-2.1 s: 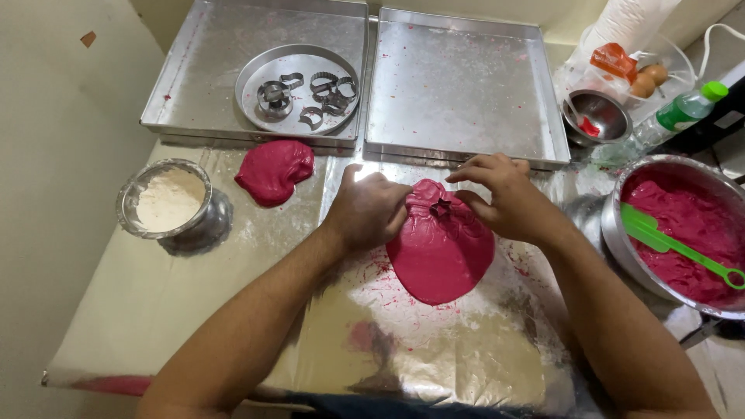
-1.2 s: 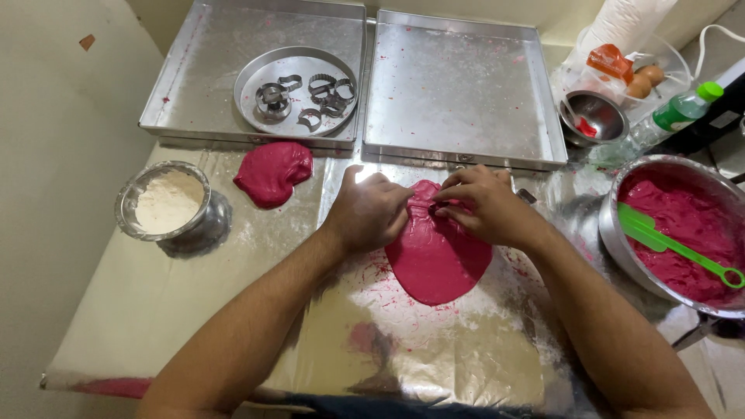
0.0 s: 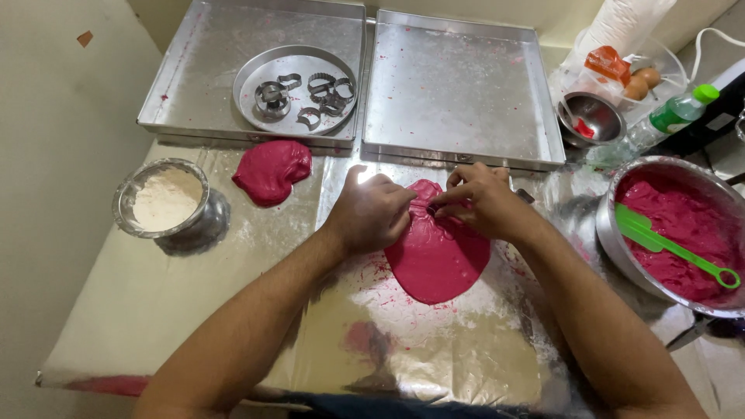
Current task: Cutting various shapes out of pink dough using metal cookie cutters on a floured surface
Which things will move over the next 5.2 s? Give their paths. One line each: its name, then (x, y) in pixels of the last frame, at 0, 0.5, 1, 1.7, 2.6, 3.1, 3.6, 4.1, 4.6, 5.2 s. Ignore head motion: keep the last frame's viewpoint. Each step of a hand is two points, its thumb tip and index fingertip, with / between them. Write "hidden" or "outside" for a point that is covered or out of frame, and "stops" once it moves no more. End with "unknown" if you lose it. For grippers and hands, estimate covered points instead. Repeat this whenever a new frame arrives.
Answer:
left hand: (408, 209)/(413, 198) (408, 210)/(409, 203) (409, 221)/(431, 204) (406, 221)/(433, 207) (403, 218)/(432, 198) (393, 209)/(414, 195) (393, 210)/(414, 197) (392, 210)/(412, 196) (398, 216)/(415, 207) (399, 217)/(416, 210)
right hand: (439, 213)/(434, 205) (438, 216)/(438, 205) (446, 214)/(437, 207) (444, 201)/(447, 201) (449, 201)/(445, 198) (436, 213)/(431, 200) (433, 218)/(432, 204) (443, 215)/(442, 196) stops

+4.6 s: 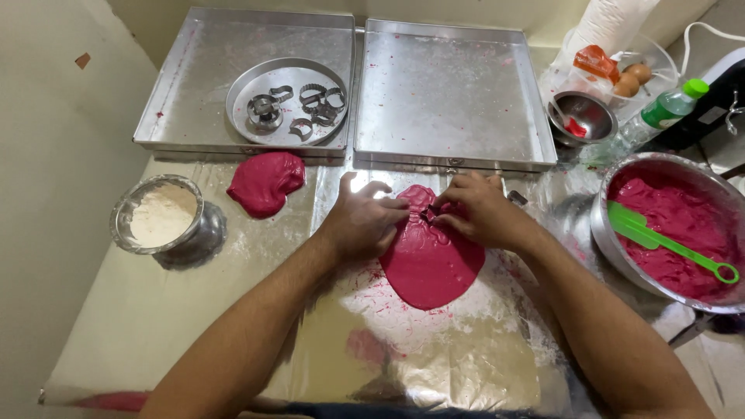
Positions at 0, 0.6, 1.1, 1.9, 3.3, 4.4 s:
star-shaped metal cookie cutter: (427, 215) (428, 215) (459, 187) (477, 192) stops
flower-shaped metal cookie cutter: hidden hidden (497, 227) (497, 227) hidden (474, 193)
right hand: (438, 221)/(436, 211) (436, 218)/(436, 208) (466, 195)/(466, 185) (496, 200)/(497, 193) (457, 200)/(446, 201) (482, 200)/(464, 189)

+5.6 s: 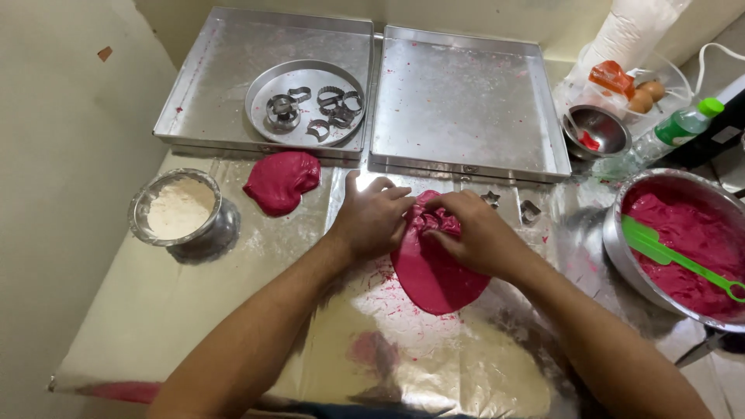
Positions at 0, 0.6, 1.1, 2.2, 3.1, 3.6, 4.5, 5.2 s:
flower-shaped metal cookie cutter: (432, 221) (425, 221) (424, 220) (422, 220) (422, 220) (423, 222) (426, 218) (462, 187)
left hand: (401, 216)/(413, 203) (402, 213)/(410, 202) (414, 226)/(415, 212) (414, 228)/(416, 220) (411, 223)/(413, 220) (410, 217)/(413, 197) (420, 259)/(418, 204) (422, 241)/(419, 204)
right hand: (433, 235)/(425, 208) (421, 234)/(420, 205) (432, 221)/(427, 212) (432, 230)/(430, 225) (430, 232)/(424, 224) (446, 213)/(436, 199) (420, 231)/(418, 211) (459, 200)/(456, 178)

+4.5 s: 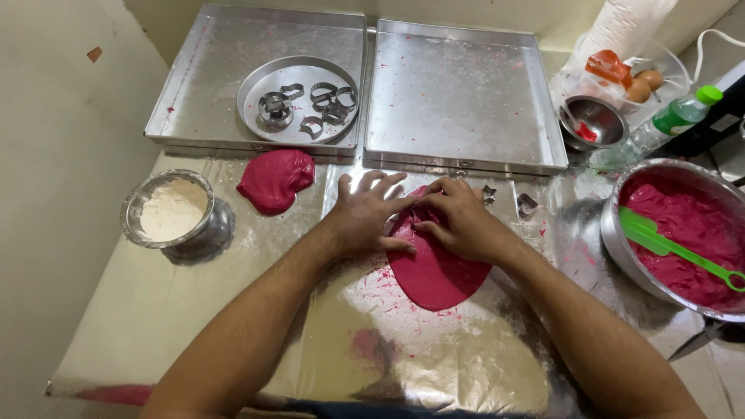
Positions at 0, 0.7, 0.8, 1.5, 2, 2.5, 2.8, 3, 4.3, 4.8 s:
flower-shaped metal cookie cutter: (421, 214) (456, 182) (464, 183) (507, 219) (506, 225) (506, 225) (506, 225) (506, 225) hidden hidden
left hand: (416, 256)/(413, 200) (418, 237)/(415, 200) (418, 235)/(415, 200) (419, 236)/(422, 212) (418, 239)/(420, 212) (407, 226)/(417, 209) (399, 221)/(414, 203) (395, 214)/(411, 197) (392, 215)/(409, 201) (392, 219)/(412, 205)
right hand: (416, 227)/(414, 207) (454, 195)/(451, 173) (465, 195)/(462, 173) (505, 229)/(502, 206) (541, 211)/(527, 192) (524, 221)/(516, 199) (521, 209)/(523, 188) (498, 217)/(498, 200) (489, 212)/(485, 185) (487, 207)/(481, 190)

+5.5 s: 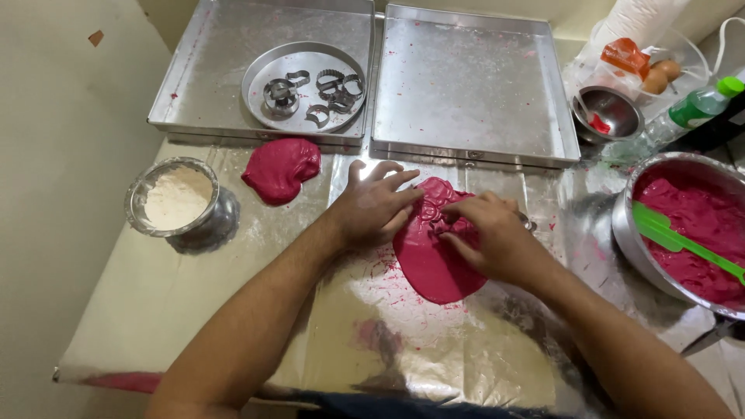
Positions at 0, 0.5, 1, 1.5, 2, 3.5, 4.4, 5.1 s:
left hand: (405, 208)/(420, 194) (420, 225)/(427, 203) (424, 236)/(429, 213) (430, 238)/(428, 219) (432, 235)/(429, 219) (428, 238)/(433, 222) (429, 234)/(429, 228) (428, 235)/(429, 229)
right hand: (446, 238)/(441, 214) (442, 236)/(438, 218) (445, 235)/(442, 217) (465, 229)/(455, 220) (455, 230)/(451, 223) (455, 233)/(452, 229) (443, 241)/(439, 230) (445, 242)/(441, 232)

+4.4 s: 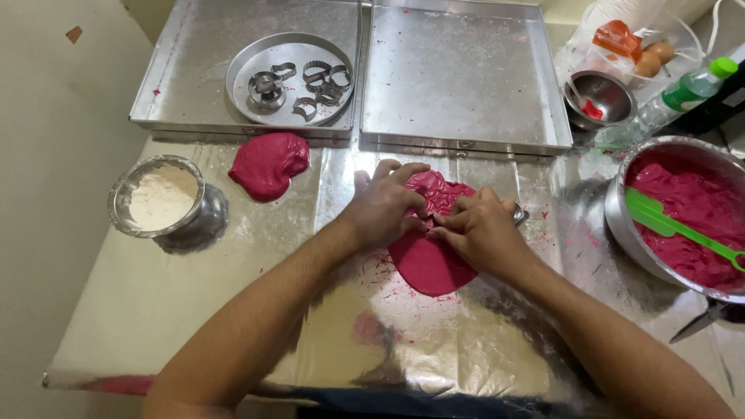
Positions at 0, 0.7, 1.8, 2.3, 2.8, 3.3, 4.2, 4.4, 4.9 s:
star-shaped metal cookie cutter: (428, 222) (428, 224) (426, 223) (426, 223) (441, 201) (510, 174) (503, 176) stops
left hand: (421, 226)/(421, 220) (420, 227)/(420, 221) (397, 187)/(388, 196) (399, 188)/(391, 196) (400, 193)/(390, 198) stops
right hand: (435, 232)/(431, 222) (437, 234)/(433, 223) (429, 234)/(431, 214) (431, 231)/(432, 215) (445, 211)/(446, 195) (510, 178)/(514, 168) (506, 219)/(507, 210) (530, 214)/(523, 206) (506, 213)/(505, 196)

